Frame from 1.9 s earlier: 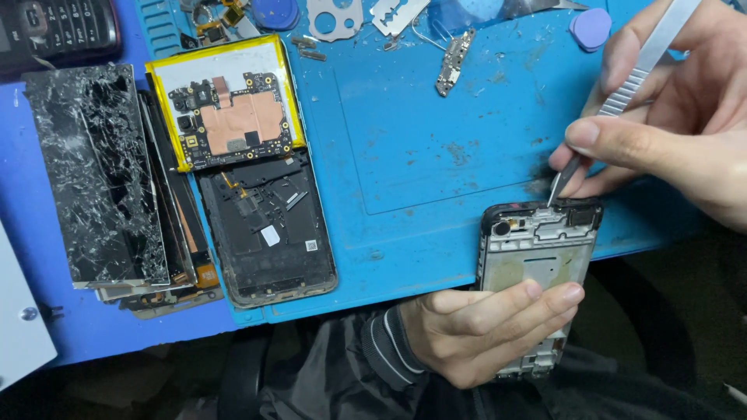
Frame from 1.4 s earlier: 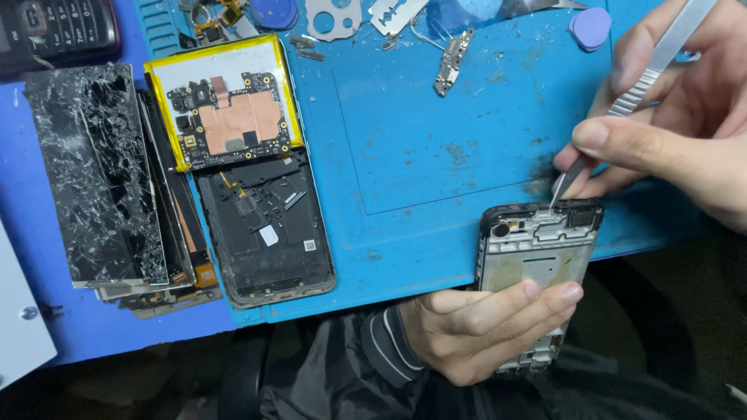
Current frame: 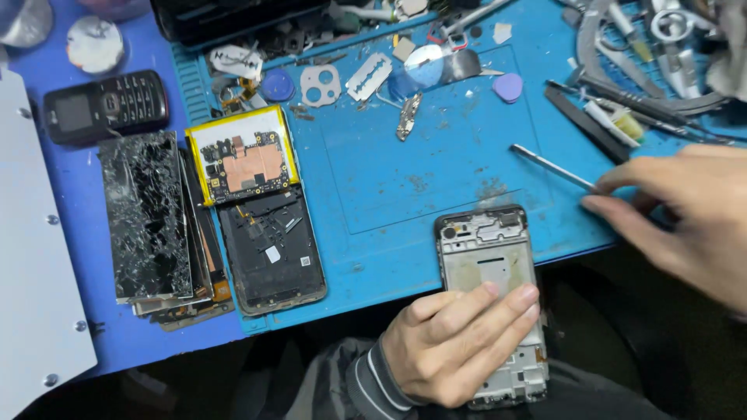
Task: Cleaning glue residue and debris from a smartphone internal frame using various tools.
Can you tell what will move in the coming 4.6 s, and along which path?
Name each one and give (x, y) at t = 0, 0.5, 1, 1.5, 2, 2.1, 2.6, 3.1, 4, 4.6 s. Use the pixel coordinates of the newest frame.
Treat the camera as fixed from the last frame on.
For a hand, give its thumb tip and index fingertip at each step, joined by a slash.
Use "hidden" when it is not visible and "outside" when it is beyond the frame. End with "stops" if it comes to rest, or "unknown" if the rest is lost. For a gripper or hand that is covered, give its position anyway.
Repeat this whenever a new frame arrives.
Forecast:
smartphone internal frame: (493, 306) (454, 232) (452, 210) stops
metal scalpel: (589, 187) (609, 142) stops
cut-off toothbrush head: (616, 121) (616, 121) (487, 179) (372, 230) (256, 281) (236, 286) (107, 377) outside (139, 372) (273, 310)
clear spray bottle: (17, 18) (17, 18) (17, 18) (17, 18) outside outside outside outside hidden outside
left hand: (513, 321)/(531, 304) (469, 278)/(508, 238) (435, 326)/(457, 286) (258, 327)/(216, 289) (182, 390)/(133, 394) (165, 390)/(117, 399) outside outside outside (243, 360)/(231, 355)
right hand: (604, 209)/(608, 196) outside (642, 113)/(654, 81) (306, 319)/(257, 298) outside outside outside outside unknown

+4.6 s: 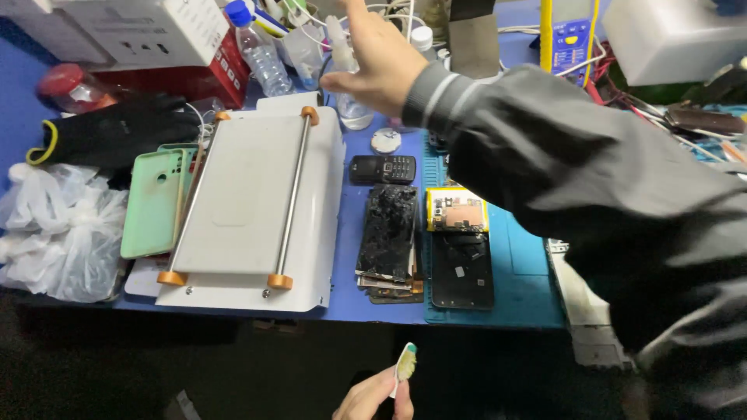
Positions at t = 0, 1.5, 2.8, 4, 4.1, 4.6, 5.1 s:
smartphone internal frame: (584, 306) (557, 316) (569, 373) stops
cut-off toothbrush head: (404, 366) (679, 357) (623, 332) (575, 320) (574, 330) (572, 324) (574, 312)
left hand: (399, 383)/(398, 372) (515, 313)/(615, 343) (528, 346)/(602, 374) (529, 345)/(601, 384) stops
right hand: (328, 80)/outside (686, 377)/(689, 351) (636, 333)/(627, 319) (581, 315)/(575, 313) (578, 327)/(572, 327) (579, 319)/(570, 320) (581, 309)/(573, 304)

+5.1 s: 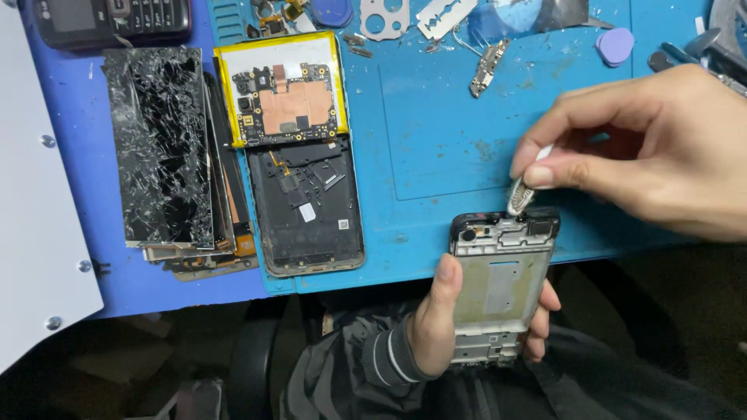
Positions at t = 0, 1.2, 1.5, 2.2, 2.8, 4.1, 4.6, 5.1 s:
cut-off toothbrush head: (524, 189) (508, 235) (509, 232) (601, 203) (589, 232) (466, 235) (502, 228) (536, 223)
left hand: (442, 248)/(545, 290) (440, 254)/(547, 297) (443, 256)/(547, 291) (445, 269)/(541, 271) (444, 269)/(540, 277) (446, 267)/(544, 294) (447, 270)/(542, 278) (445, 267)/(541, 283)
right hand: (537, 183)/(525, 174) (528, 218)/(508, 226) (527, 214)/(503, 220) (619, 226)/(658, 205) (622, 249)/(595, 228) (503, 240)/(470, 233) (538, 239)/(511, 225) (561, 230)/(553, 226)

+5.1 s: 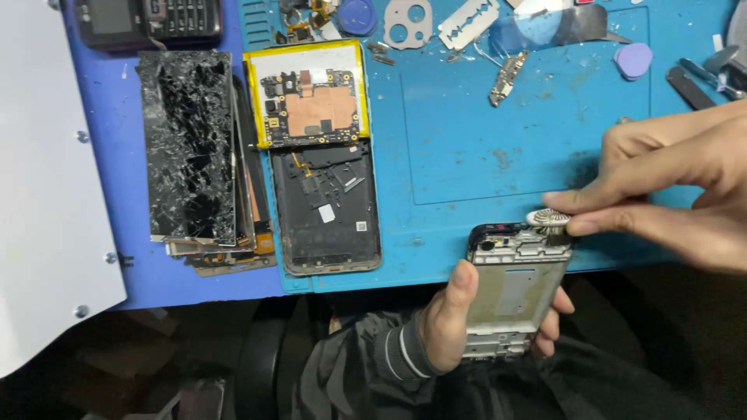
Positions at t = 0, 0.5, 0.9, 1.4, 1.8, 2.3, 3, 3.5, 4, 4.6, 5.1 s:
cut-off toothbrush head: (553, 218) (499, 225) (602, 226) (514, 228) (584, 229) (553, 225) (560, 221) (599, 224) (560, 221) (587, 238) (585, 240)
left hand: (460, 260)/(555, 280) (447, 259)/(547, 284) (448, 267)/(546, 275) (447, 262)/(552, 297) (444, 264)/(544, 282) (445, 266)/(546, 285) (436, 266)/(549, 295) (437, 270)/(552, 293) stops
right hand: (578, 225)/(570, 220) (540, 235)/(506, 226) (630, 252)/(611, 232) (548, 242)/(519, 229) (606, 243)/(594, 234) (578, 247)/(574, 232) (580, 242)/(587, 236) (615, 244)/(617, 232) (582, 238)/(587, 229) (604, 255)/(606, 251) (604, 257)/(606, 257)

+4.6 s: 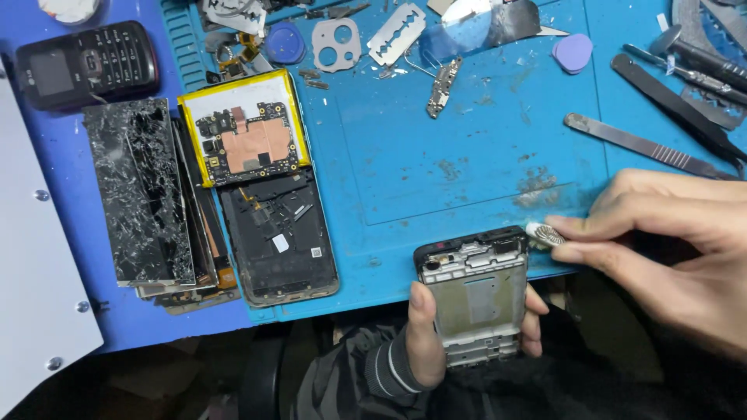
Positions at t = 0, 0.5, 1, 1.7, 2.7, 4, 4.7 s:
smartphone internal frame: (475, 300) (472, 300) (478, 299) (473, 301) (479, 302) (485, 307) (472, 320)
cut-off toothbrush head: (547, 236) (545, 238) (546, 233) (527, 231) (650, 203) (463, 237) (540, 226)
left hand: (409, 281)/(529, 294) (404, 286)/(528, 295) (412, 284)/(533, 292) (406, 281)/(525, 288) (418, 287)/(521, 275) (437, 278)/(526, 308) (449, 277)/(505, 347)
right hand: (566, 252)/(567, 248) (565, 254)/(566, 255) (563, 249)/(563, 239) (553, 241)/(545, 236) (665, 207)/(645, 231) (486, 241)/(486, 247) (574, 229)/(559, 209)

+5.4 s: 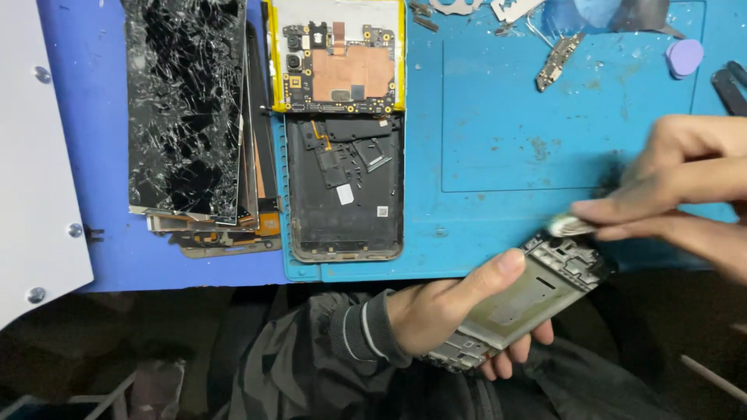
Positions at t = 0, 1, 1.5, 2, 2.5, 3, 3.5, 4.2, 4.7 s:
smartphone internal frame: (519, 301) (523, 301) (517, 295) (560, 324) (570, 277) (610, 190) (611, 214) (599, 206) (606, 198)
metal scalpel: (729, 156) (729, 156) (729, 156) (729, 156) (729, 156) (729, 156) (729, 156) outside outside
cut-off toothbrush head: (575, 225) (574, 222) (653, 151) (661, 146) stops
left hand: (511, 250)/(540, 333) (515, 255)/(537, 331) (511, 255)/(539, 316) (538, 272)/(544, 316) (475, 219)/(501, 195) (687, 316)/outside (721, 276)/outside (724, 260)/(720, 157) (728, 245)/(703, 155)
right hand: (595, 237)/(583, 226) (600, 228)/(590, 221) (673, 159)/(643, 140) (613, 278)/(589, 251) (659, 207)/(636, 164) (744, 175)/outside outside outside outside/(741, 194)

